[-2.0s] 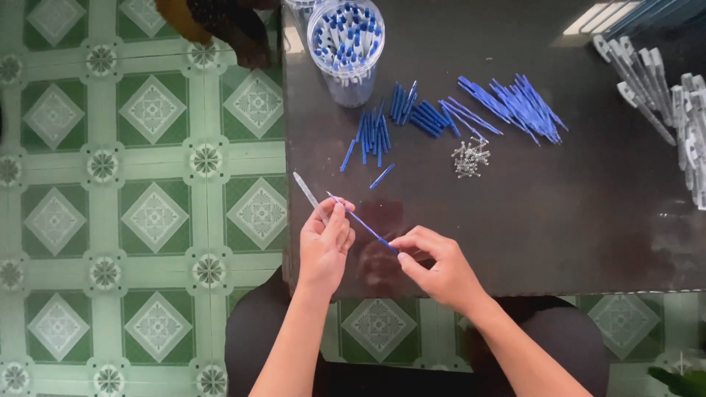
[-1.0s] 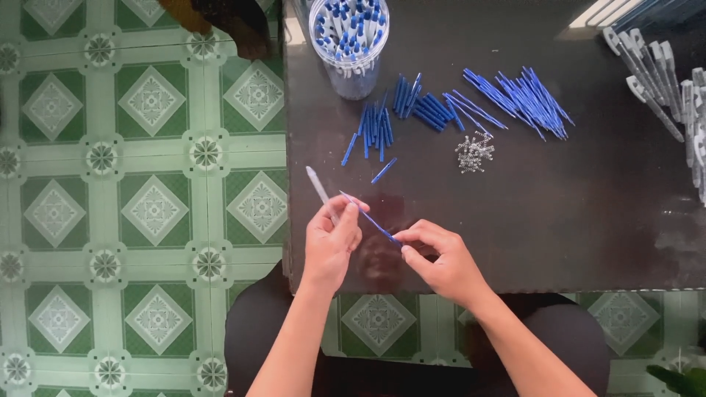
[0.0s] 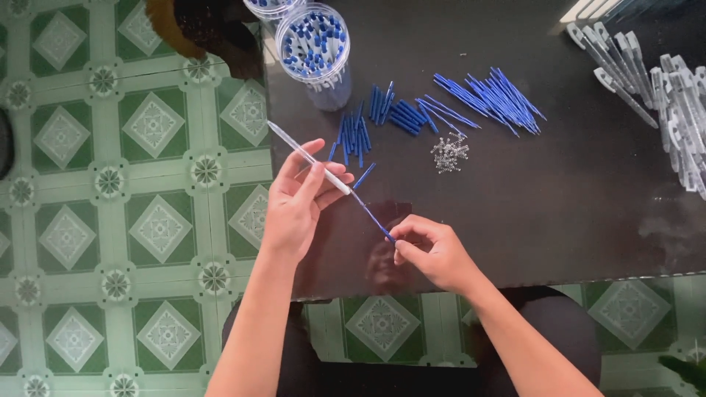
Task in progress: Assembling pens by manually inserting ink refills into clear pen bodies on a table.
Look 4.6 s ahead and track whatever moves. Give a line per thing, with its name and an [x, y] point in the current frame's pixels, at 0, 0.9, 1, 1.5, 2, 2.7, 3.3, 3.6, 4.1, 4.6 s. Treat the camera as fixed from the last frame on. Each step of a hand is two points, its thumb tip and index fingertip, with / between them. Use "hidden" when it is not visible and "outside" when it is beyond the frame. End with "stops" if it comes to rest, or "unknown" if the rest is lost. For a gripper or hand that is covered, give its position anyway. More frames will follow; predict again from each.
clear pen barrel: [310, 159] [359, 205] [356, 208] [349, 210] [298, 107] hidden hidden hidden hidden hidden
clear pen barrel: [625, 97] [625, 97] [625, 97] [625, 97] [625, 97] [625, 97] [623, 93] [592, 91] [351, 224] [328, 214]
left hand: [319, 166]/[320, 141] [380, 213]/[375, 206] [377, 215]/[374, 206] [363, 215]/[369, 210] [291, 152]/[280, 107] [319, 51]/[304, 44] [375, 231]/[377, 241] [377, 231]/[381, 231] [346, 220]/[362, 210] [324, 209]/[337, 205]
right hand: [399, 244]/[389, 241] [397, 231]/[395, 220] [396, 232]/[395, 225] [392, 240]/[387, 234] [394, 234]/[385, 233] [389, 234]/[385, 236] [625, 109]/[637, 95] [617, 108]/[607, 113] [469, 127]/[462, 135] [482, 128]/[487, 129]

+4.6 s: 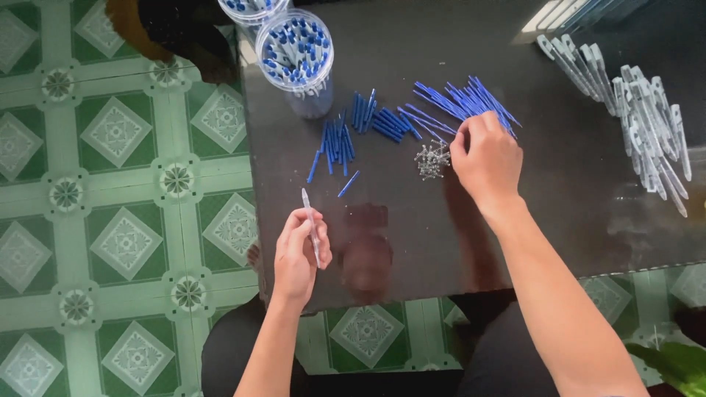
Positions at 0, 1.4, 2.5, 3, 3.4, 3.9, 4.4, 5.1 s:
clear pen barrel: [311, 226] [332, 204] [358, 219] [315, 197] [326, 200] [321, 200] [287, 194] [261, 195]
thin blue ink refill: hidden [351, 204] [391, 215] [366, 264] [371, 261] [371, 244] [350, 224] [333, 217]
short blue pen plunger: [347, 184] [347, 184] [347, 184] [347, 184] [347, 184] [347, 184] [347, 184] [377, 212]
left hand: [307, 221]/[320, 217] [340, 217]/[354, 212] [376, 229]/[381, 222] [315, 196]/[316, 177] [330, 198]/[327, 179] [324, 198]/[326, 185] [283, 191]/[284, 182] [258, 192]/[258, 183]
right hand: [460, 137]/[464, 138] [447, 183]/[447, 173] [388, 223]/[380, 221] [361, 260]/[358, 259] [365, 255]/[360, 253] [381, 246]/[370, 231] [374, 218]/[359, 206] [385, 233]/[371, 225]

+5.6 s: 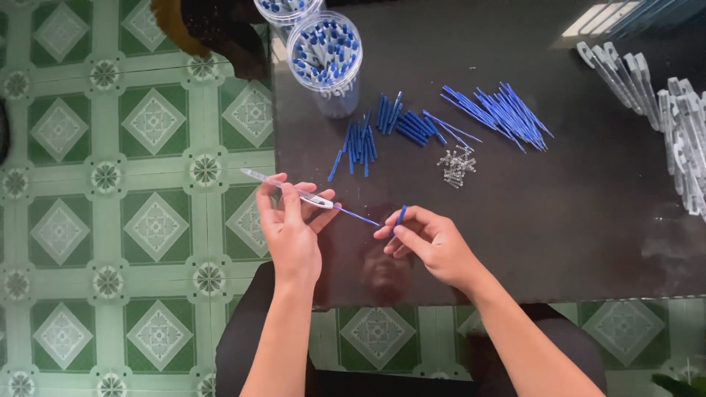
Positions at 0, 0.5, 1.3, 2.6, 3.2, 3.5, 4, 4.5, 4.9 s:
clear pen barrel: [289, 189] [293, 187] [292, 190] [350, 204] [321, 159] [279, 73] hidden hidden hidden
short blue pen plunger: [400, 217] [413, 218] [388, 227] [383, 235] hidden hidden hidden hidden hidden
clear pen barrel: hidden hidden hidden hidden hidden hidden [692, 173] [638, 160] [387, 199]
left hand: [283, 186]/[283, 177] [287, 186]/[287, 176] [286, 187]/[286, 179] [349, 196]/[349, 193] [319, 186]/[313, 146] [270, 79]/[264, 75] [321, 37]/[303, 31] [405, 237]/[426, 242] [387, 215]/[406, 217]
right hand: [397, 228]/[384, 223] [404, 224]/[400, 217] [391, 235]/[383, 223] [390, 236]/[381, 221] [399, 223]/[393, 219] [405, 221]/[397, 220] [675, 172]/[699, 158] [657, 184]/[644, 166] [492, 163]/[477, 159]

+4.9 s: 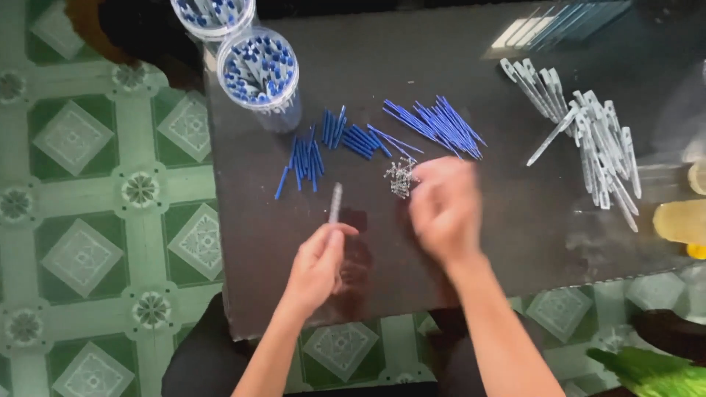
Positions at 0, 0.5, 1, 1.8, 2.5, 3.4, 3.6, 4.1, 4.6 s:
clear pen barrel: [334, 215] [315, 218] [296, 214] [300, 213] [321, 225] [316, 212] [253, 205] [288, 211] [306, 219]
thin blue ink refill: hidden [433, 139] [358, 215] [327, 207] [353, 218] [356, 228] [334, 265] [334, 264] [319, 249]
left hand: [334, 233]/[355, 232] [316, 230]/[335, 231] [322, 225]/[324, 220] [313, 228]/[318, 207] [335, 236]/[341, 228] [322, 225]/[331, 225] [259, 213]/[268, 195] [299, 220]/[304, 206] [324, 229]/[324, 221]
right hand: [429, 177]/[415, 173] [459, 164]/[458, 162] [393, 211]/[391, 210] [401, 181]/[400, 174] [399, 196]/[397, 192] [355, 230]/[351, 227] [334, 268]/[328, 265] [338, 266]/[330, 264] [340, 251]/[339, 244]

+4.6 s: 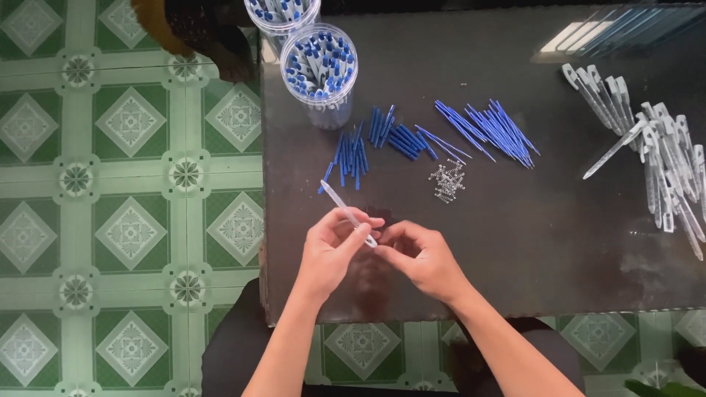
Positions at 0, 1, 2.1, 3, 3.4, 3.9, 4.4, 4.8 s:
clear pen barrel: [349, 214] [270, 201] [279, 202] [301, 203] [334, 211] [359, 211] [347, 200] [270, 80]
thin blue ink refill: [359, 244] [333, 212] [342, 215] [360, 225] hidden hidden hidden hidden
short blue pen plunger: hidden hidden [389, 229] [381, 230] [381, 237] [341, 194] [288, 137] [226, 70]
left hand: [366, 226]/[366, 217] [286, 199]/[284, 195] [296, 199]/[291, 195] [322, 203]/[319, 196] [360, 213]/[355, 212] [387, 232]/[383, 228] [359, 226]/[360, 198] [268, 73]/[261, 75]
right hand: [379, 249]/[377, 242] [369, 167]/[374, 168] [401, 242]/[400, 235] [394, 241]/[391, 235] [384, 244]/[382, 237] [370, 255]/[376, 249] [370, 249]/[375, 238] [381, 240]/[379, 243]

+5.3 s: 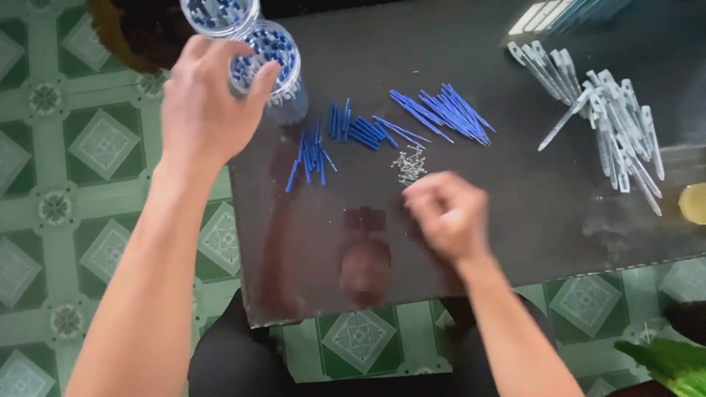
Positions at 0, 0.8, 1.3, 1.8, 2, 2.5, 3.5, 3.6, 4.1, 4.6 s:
clear pen barrel: [565, 119] [471, 105] [321, 203] [298, 201] [308, 195] [328, 217] [313, 209] [312, 209] [308, 208] [298, 203]
thin blue ink refill: hidden hidden [433, 126] [380, 193] [356, 223] [367, 233] [355, 214] [354, 212] [350, 209] [342, 201]
left hand: [272, 65]/[249, 54] [333, 219]/[319, 200] [323, 213]/[335, 217] [325, 210]/[313, 233] [338, 222]/[314, 232] [350, 240]/[326, 248] [344, 229]/[315, 240] [344, 229]/[315, 240] [339, 225]/[311, 238] [334, 220]/[307, 234]
right hand: [416, 192]/[409, 201] [497, 151]/[493, 158] [457, 147]/[458, 140] [440, 154]/[441, 162] [380, 227]/[383, 225] [384, 223]/[380, 222] [426, 160]/[427, 158] [427, 157]/[426, 153] [420, 149]/[420, 146] [419, 171]/[417, 160]

